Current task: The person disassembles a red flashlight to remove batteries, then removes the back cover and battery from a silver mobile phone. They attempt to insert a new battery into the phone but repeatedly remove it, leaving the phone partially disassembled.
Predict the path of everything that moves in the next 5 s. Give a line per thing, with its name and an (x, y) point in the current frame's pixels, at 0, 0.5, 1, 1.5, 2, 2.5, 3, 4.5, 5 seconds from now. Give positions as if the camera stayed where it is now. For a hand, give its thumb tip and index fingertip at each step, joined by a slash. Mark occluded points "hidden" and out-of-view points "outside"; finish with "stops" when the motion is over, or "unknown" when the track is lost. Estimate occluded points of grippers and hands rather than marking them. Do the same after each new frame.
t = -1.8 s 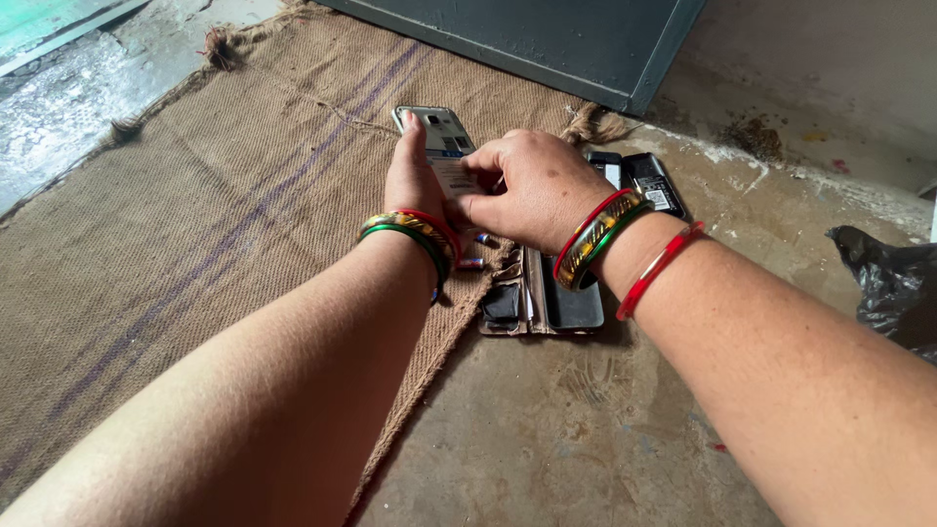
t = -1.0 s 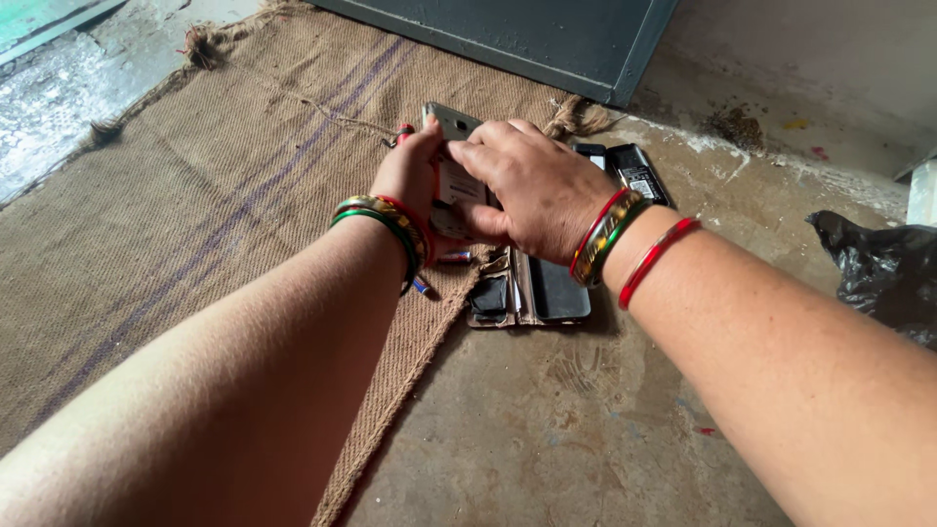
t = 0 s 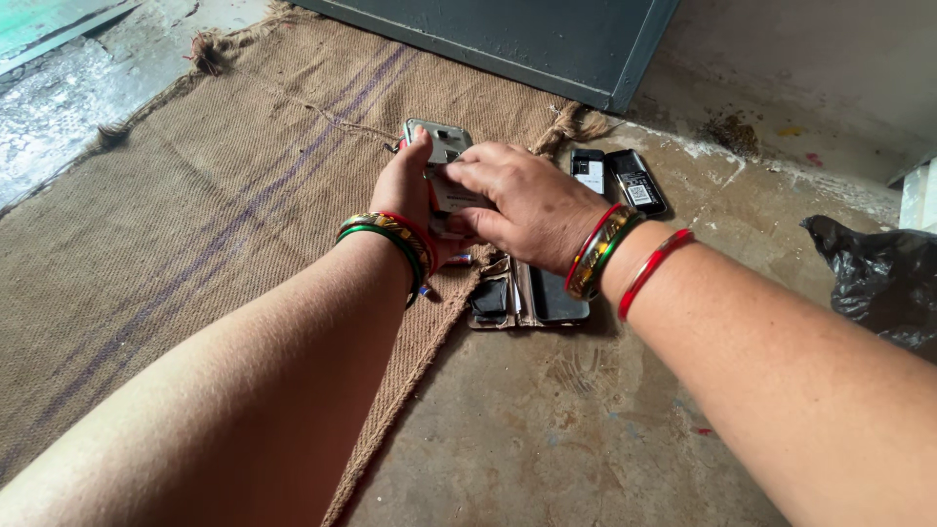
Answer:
silver mobile phone: (445, 179) (452, 170) (455, 175) (458, 160) (461, 151) (463, 154) (462, 155) (495, 144) (499, 135)
white and orange phone battery: (454, 192) (456, 182) (459, 185) (467, 168) (468, 160) (475, 165) (475, 170) (496, 164) (498, 156)
left hand: (424, 128)/(471, 150) (423, 123)/(473, 144) (437, 138)/(476, 158) (443, 130)/(474, 146) (442, 127)/(473, 144) (461, 128)/(481, 148) (468, 145)/(480, 150) (482, 116)/(470, 139) (491, 131)/(478, 133)
right hand: (462, 216)/(448, 164) (455, 207)/(450, 159) (458, 208)/(454, 167) (470, 190)/(474, 149) (474, 184)/(471, 135) (479, 185)/(481, 137) (478, 190)/(474, 144) (510, 148)/(513, 154) (509, 155)/(514, 142)

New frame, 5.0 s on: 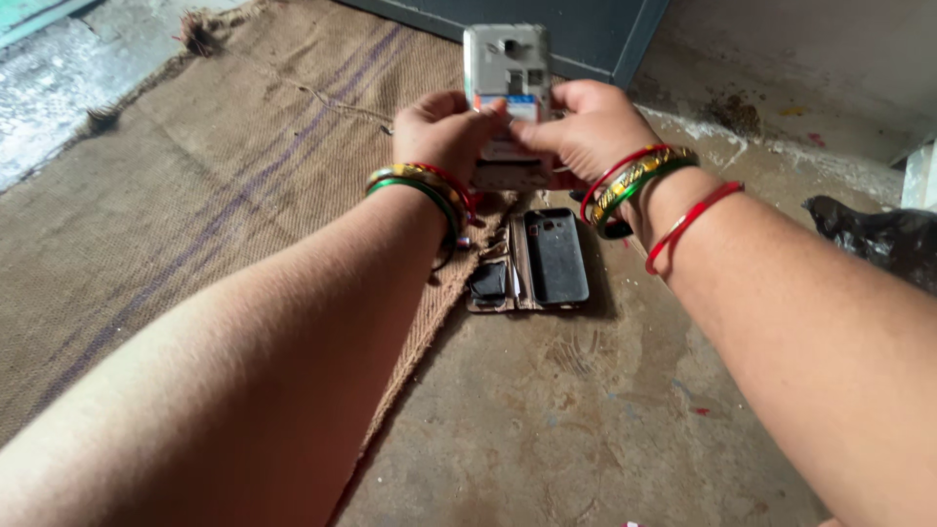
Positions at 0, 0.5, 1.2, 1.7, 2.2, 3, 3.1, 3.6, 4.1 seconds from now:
silver mobile phone: (508, 107) (492, 112) (500, 100) (505, 127) (500, 127) (513, 130) (520, 131) (491, 130) (441, 95)
white and orange phone battery: (507, 129) (498, 131) (509, 121) (510, 152) (504, 151) (517, 151) (522, 150) (517, 199) (446, 283)
left hand: (499, 103)/(485, 105) (463, 64)/(478, 99) (490, 64)/(520, 102) (496, 88)/(528, 131) (478, 77)/(537, 118) (460, 77)/(546, 120) (465, 71)/(555, 123) (449, 83)/(512, 113) (382, 43)/(466, 71)
right hand: (518, 128)/(523, 115) (507, 103)/(504, 98) (525, 89)/(521, 94) (516, 126)/(522, 133) (514, 139)/(524, 132) (527, 120)/(541, 138) (532, 108)/(544, 137) (487, 151)/(500, 83) (496, 202)/(500, 115)

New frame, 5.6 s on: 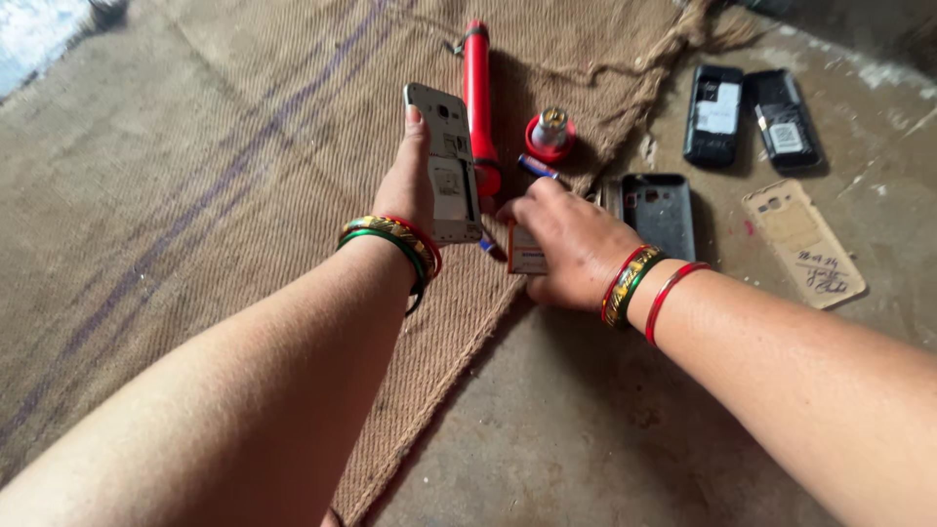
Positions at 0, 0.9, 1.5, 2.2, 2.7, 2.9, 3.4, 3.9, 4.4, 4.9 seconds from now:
silver mobile phone: (445, 164) (588, 93) (598, 92) (593, 114) (579, 117) (564, 108) (552, 89) (560, 89) (584, 104) (567, 108)
white and orange phone battery: (527, 247) (706, 98) (697, 110) (694, 105) (692, 110) (686, 93) (661, 86) (666, 80) (673, 99) (643, 103)
left hand: (406, 113)/(461, 139) (590, 33)/(639, 77) (644, 61)/(637, 68) (651, 104)/(642, 106) (633, 105)/(623, 103) (615, 91)/(606, 94) (603, 98)/(581, 68) (608, 98)/(596, 76) (622, 107)/(603, 93) (511, 56)/(550, 71)
right hand: (536, 283)/(516, 214) (684, 66)/(669, 54) (699, 80)/(681, 63) (701, 88)/(691, 70) (693, 90)/(686, 66) (684, 88)/(678, 40) (656, 98)/(664, 44) (667, 89)/(666, 34) (672, 72)/(666, 33) (630, 78)/(632, 39)

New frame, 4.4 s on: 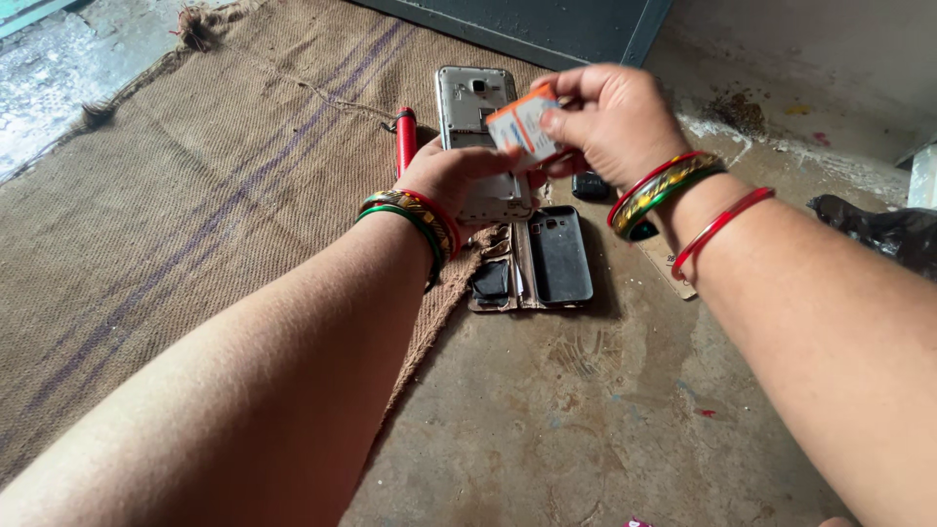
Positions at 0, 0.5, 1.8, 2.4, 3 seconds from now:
silver mobile phone: (483, 143) (476, 150) (468, 165) (475, 169) (491, 175)
white and orange phone battery: (529, 130) (479, 126) (471, 180) (476, 187) (484, 152)
left hand: (508, 143)/(500, 136) (423, 110)/(460, 122) (436, 136)/(483, 143) (443, 138)/(486, 143) (457, 142)/(495, 146)
right hand: (540, 116)/(534, 89) (499, 117)/(493, 89) (487, 191)/(459, 167) (487, 201)/(463, 168) (506, 156)/(456, 127)

